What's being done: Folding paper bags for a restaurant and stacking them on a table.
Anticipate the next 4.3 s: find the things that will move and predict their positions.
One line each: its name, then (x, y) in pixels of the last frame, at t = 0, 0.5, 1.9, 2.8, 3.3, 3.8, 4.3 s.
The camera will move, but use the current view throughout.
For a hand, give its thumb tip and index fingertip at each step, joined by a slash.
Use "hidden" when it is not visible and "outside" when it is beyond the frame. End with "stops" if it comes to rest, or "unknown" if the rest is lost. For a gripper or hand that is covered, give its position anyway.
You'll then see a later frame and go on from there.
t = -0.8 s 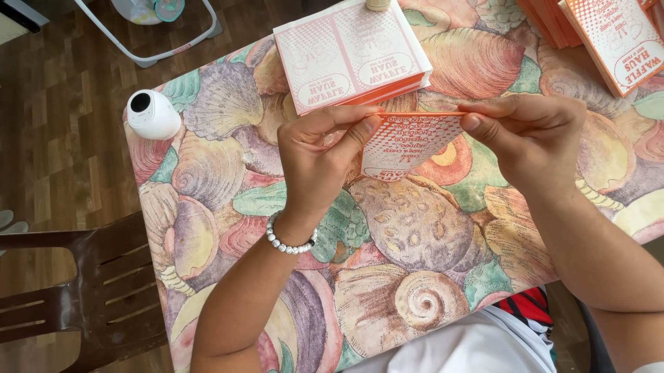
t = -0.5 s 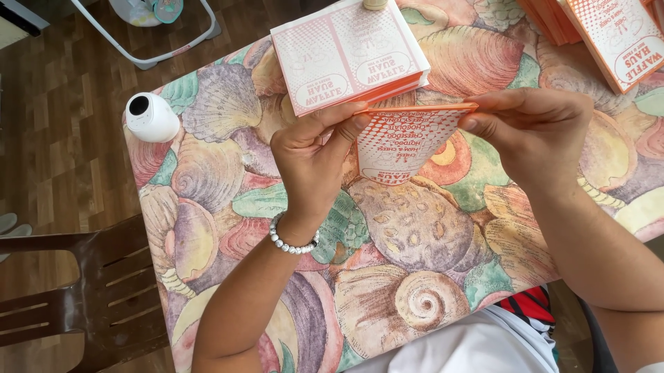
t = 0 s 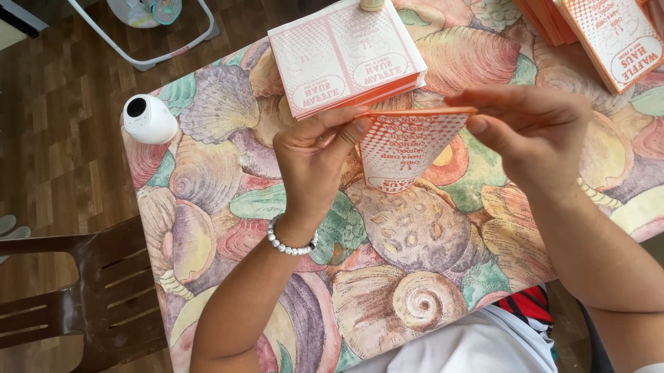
folded orange and white Waffle Haus paper bag: (407, 145) (449, 167) (437, 165) (440, 166) (440, 166) stops
left hand: (367, 122)/(359, 110) (403, 145)/(394, 143) (397, 203)/(398, 161) (401, 205)/(398, 157) (402, 204)/(398, 157) (395, 206)/(398, 159) (401, 205)/(413, 162)
right hand: (465, 118)/(466, 95) (479, 90)/(485, 90) (427, 206)/(417, 202) (481, 198)/(471, 184) (481, 197)/(472, 183) (409, 153)/(410, 153) (487, 153)/(472, 151)

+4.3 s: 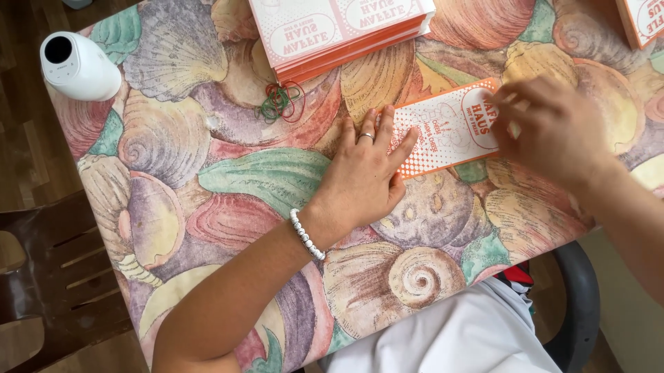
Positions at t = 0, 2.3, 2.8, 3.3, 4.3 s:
folded orange and white Waffle Haus paper bag: (444, 130) outside outside outside hidden
unfolded Waffle Haus printed paper sheet: (339, 12) (339, 12) outside outside outside
left hand: (401, 176)/(416, 127) (294, 66)/(292, 44) (288, 43)/(279, 26) (292, 40)/(248, 22) (292, 66)/(287, 47)
right hand: (498, 117)/(482, 114) (354, 12)/outside (323, 34)/(319, 39) (319, 40)/(338, 29) outside

